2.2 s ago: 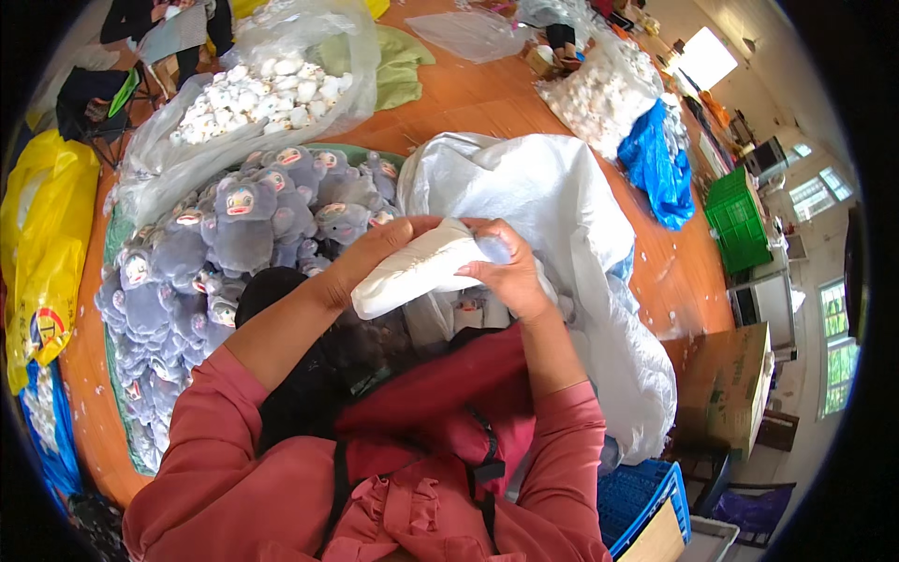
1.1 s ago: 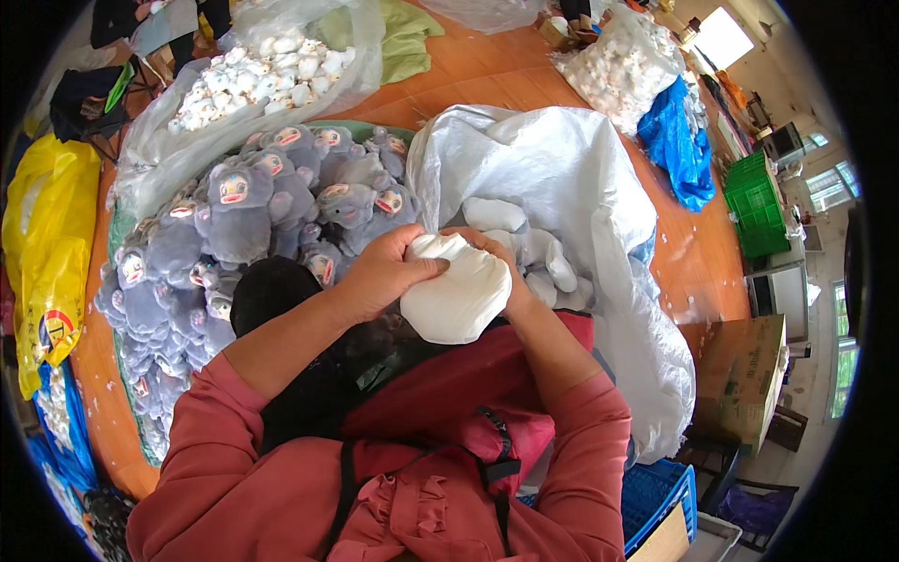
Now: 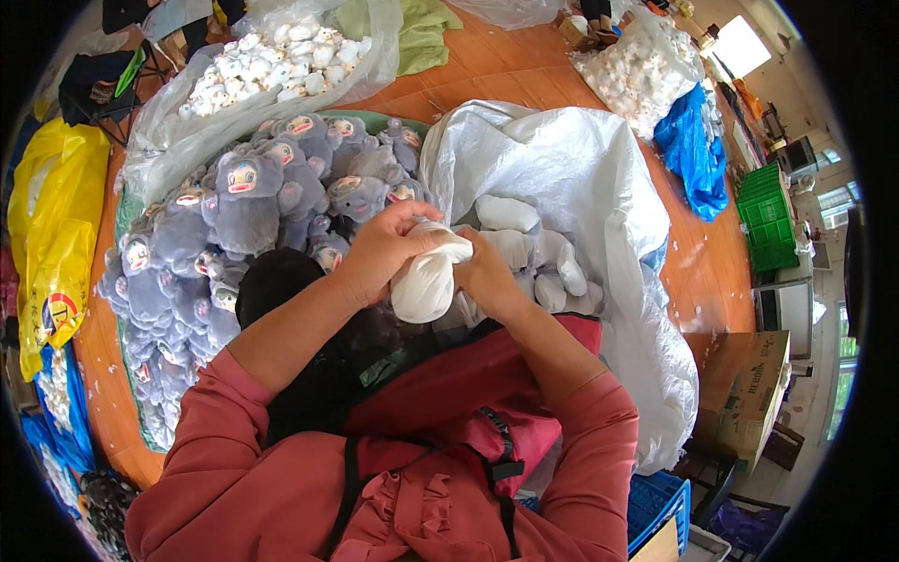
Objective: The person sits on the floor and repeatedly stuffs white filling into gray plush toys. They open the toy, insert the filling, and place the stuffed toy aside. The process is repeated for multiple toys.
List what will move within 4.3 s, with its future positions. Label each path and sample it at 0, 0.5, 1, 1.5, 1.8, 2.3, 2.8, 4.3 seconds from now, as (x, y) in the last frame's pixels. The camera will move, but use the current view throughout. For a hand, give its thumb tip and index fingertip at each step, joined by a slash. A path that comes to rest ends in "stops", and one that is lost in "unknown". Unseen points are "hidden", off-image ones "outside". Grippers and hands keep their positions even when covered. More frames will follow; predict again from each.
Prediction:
gray plush toy with white lining: (428, 273) (456, 268) (461, 252) (462, 239) (451, 228) (437, 220) (427, 225) (457, 273)
left hand: (441, 243)/(441, 221) (456, 305)/(483, 262) (456, 278)/(465, 228) (453, 258)/(446, 214) (435, 232)/(432, 194) (421, 213)/(423, 186) (423, 211)/(409, 187) (445, 277)/(457, 234)
right hand: (440, 269)/(441, 250) (454, 257)/(462, 243) (471, 251)/(466, 229) (480, 243)/(481, 217) (462, 254)/(472, 222) (436, 257)/(454, 231) (420, 276)/(436, 249) (502, 223)/(504, 236)

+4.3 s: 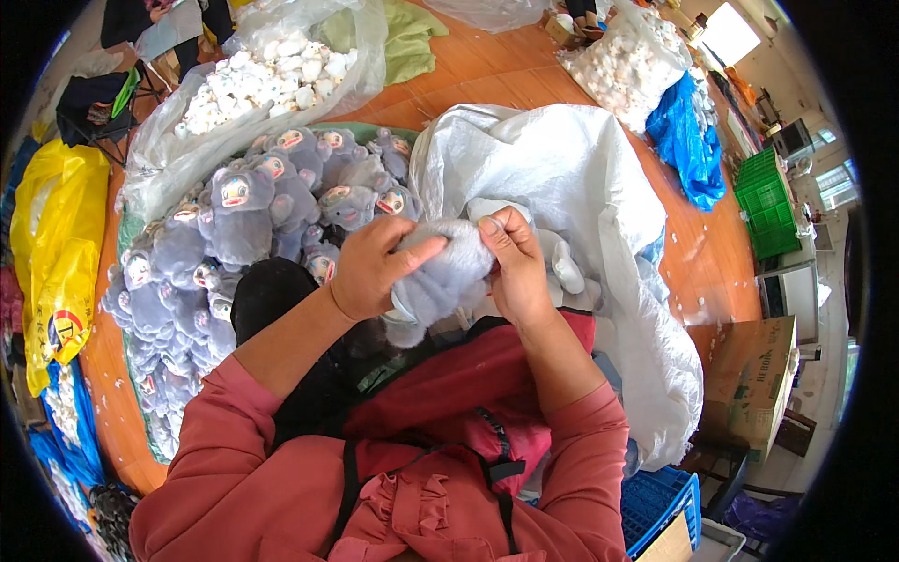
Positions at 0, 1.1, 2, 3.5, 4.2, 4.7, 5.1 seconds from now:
gray plush toy with white lining: (440, 274) (429, 287) (429, 273) (434, 262) (425, 206) (391, 162) (350, 183)
left hand: (429, 278)/(435, 235) (412, 264)/(420, 250) (413, 250)/(419, 232) (400, 221)/(414, 223) (416, 219)/(414, 202) (373, 165)/(365, 153) (322, 190)/(323, 184)
right hand: (482, 222)/(485, 235) (455, 273)/(453, 262) (500, 216)/(502, 213) (454, 270)/(459, 229) (461, 221)/(460, 216) (465, 202)/(469, 206) (574, 176)/(565, 182)

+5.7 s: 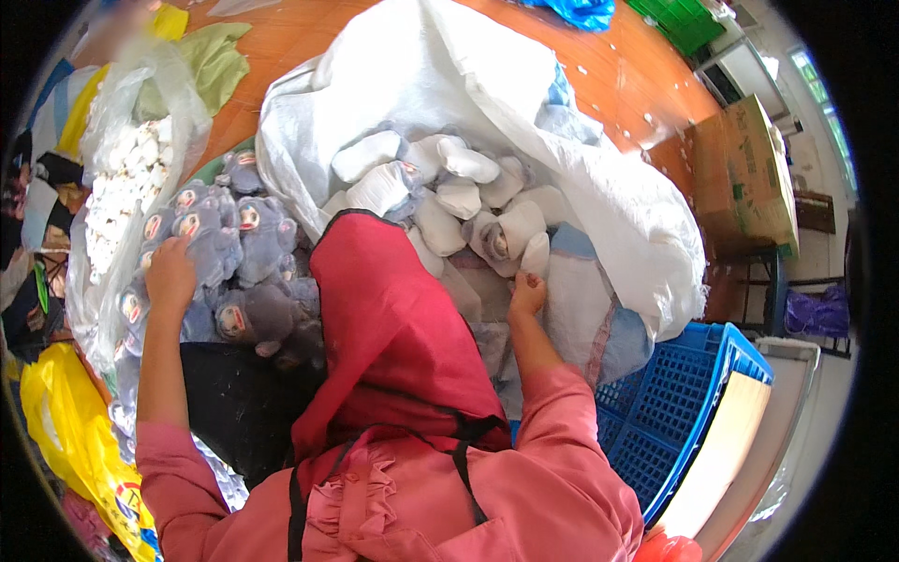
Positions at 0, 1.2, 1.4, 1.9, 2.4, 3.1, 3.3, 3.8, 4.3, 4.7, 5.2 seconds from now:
gray plush toy with white lining: (535, 257) (476, 168) (278, 212) (236, 249) (251, 270) (308, 289) (270, 298) (279, 294) (301, 255) (295, 249) (268, 276)
left hand: (187, 262)/(186, 241) (273, 285)/(276, 258) (236, 268)/(228, 221) (248, 278)/(231, 235) (259, 295)/(245, 241) (287, 294)/(276, 266) (267, 287)/(257, 258) (268, 280)/(266, 254) (304, 287)/(284, 246) (308, 282)/(275, 246) (280, 303)/(244, 244)
right hand: (517, 269)/(528, 275) (484, 184)/(477, 184) (296, 217)/(292, 191) (276, 269)/(258, 223) (274, 298)/(267, 256) (294, 274)/(283, 261) (292, 300)/(268, 274) (279, 302)/(285, 270) (305, 248)/(311, 220) (296, 240)/(290, 206) (277, 292)/(266, 248)

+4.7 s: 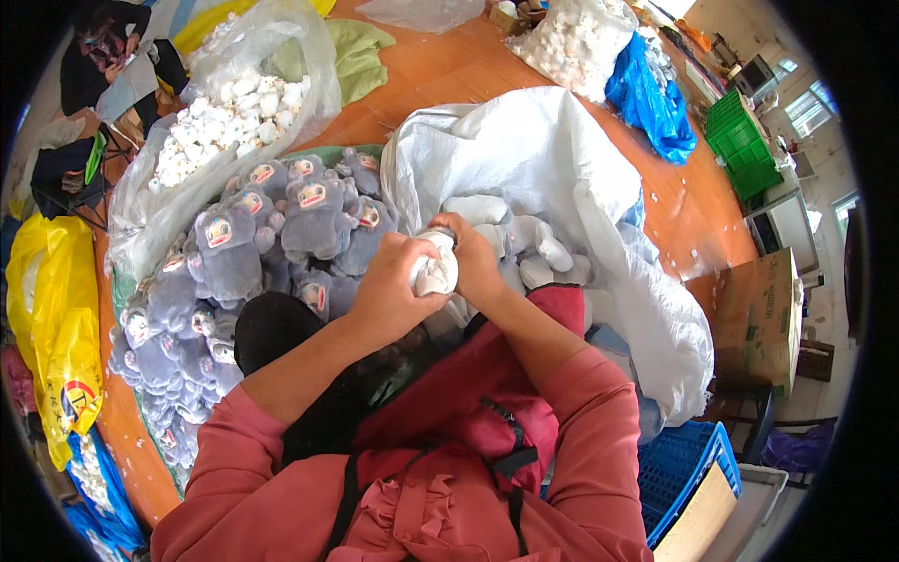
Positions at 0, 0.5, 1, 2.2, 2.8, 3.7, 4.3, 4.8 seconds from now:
gray plush toy with white lining: (434, 263) (415, 273) (410, 278) (434, 276) (427, 261) (433, 251) (410, 229) (377, 239)
left hand: (442, 293)/(435, 253) (413, 300)/(406, 238) (408, 299)/(412, 239) (427, 312)/(428, 254) (407, 281)/(407, 233) (428, 274)/(410, 240) (393, 235)/(373, 214) (359, 222)/(345, 198)
right hand: (428, 255)/(434, 225) (429, 290)/(415, 250) (412, 285)/(426, 257) (431, 281)/(435, 249) (428, 279)/(433, 246) (445, 251)/(461, 225) (421, 262)/(437, 239) (410, 292)/(413, 277)

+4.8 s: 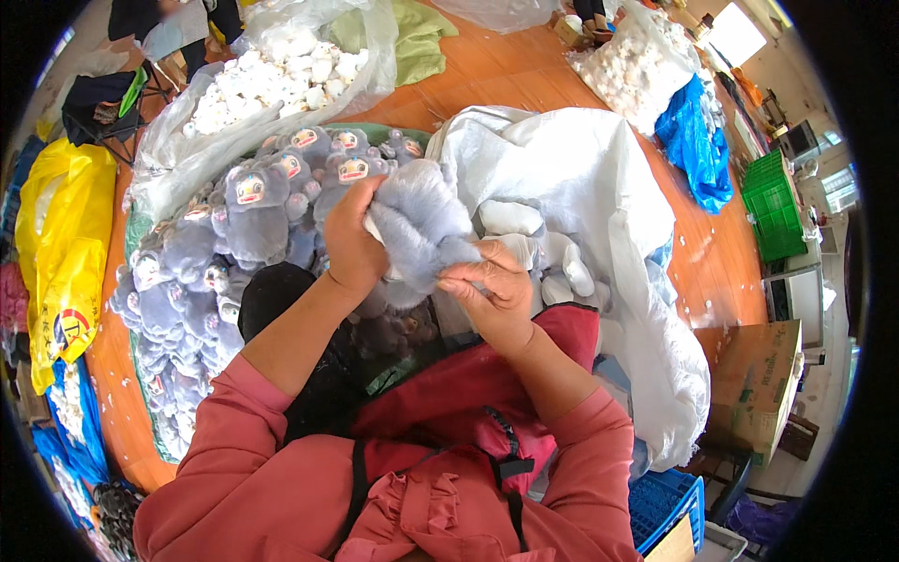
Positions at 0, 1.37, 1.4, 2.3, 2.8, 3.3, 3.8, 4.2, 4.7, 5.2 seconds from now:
gray plush toy with white lining: (419, 230) (445, 271) (448, 274) (438, 259) (438, 261) (461, 278) (463, 283) (454, 280) (448, 272) (446, 275)
left hand: (402, 209)/(393, 182) (414, 259)/(405, 244) (418, 263)/(409, 247) (387, 234)/(387, 231) (416, 253)/(407, 256) (434, 273)/(429, 267) (436, 275)/(438, 262) (427, 263)/(428, 257) (424, 254)/(435, 231) (428, 262)/(432, 240)
right hand: (442, 291)/(449, 277) (503, 236)/(495, 238) (498, 236)/(492, 241) (495, 231)/(500, 231) (451, 282)/(459, 263) (488, 272)/(487, 272) (479, 268)/(475, 262) (455, 279)/(459, 271) (457, 267)/(454, 257) (455, 269)/(456, 256)

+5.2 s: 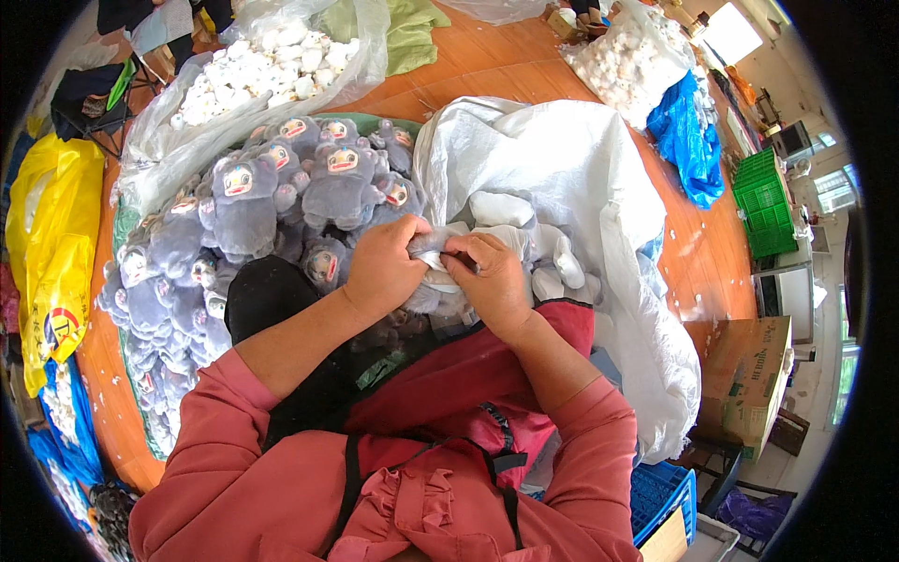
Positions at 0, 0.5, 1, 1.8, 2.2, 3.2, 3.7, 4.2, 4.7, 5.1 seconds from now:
gray plush toy with white lining: (438, 267) (435, 268) (435, 267) (432, 268) (434, 269) (431, 262) (424, 268) (435, 262) (449, 239) (467, 230)
left hand: (420, 254)/(423, 232) (416, 260)/(424, 237) (412, 253)/(434, 227) (411, 252)/(425, 240) (412, 259)/(431, 239) (409, 242)/(415, 223) (408, 231)/(415, 223) (409, 194)/(432, 210) (434, 241)/(433, 210) (444, 234)/(430, 212)
right hand: (447, 261)/(448, 248) (445, 264)/(448, 253) (450, 263)/(453, 254) (439, 271)/(446, 251) (448, 266)/(456, 253) (467, 264)/(463, 253) (439, 309)/(444, 244) (454, 251)/(467, 220) (483, 225)/(488, 220) (516, 224)/(509, 224)

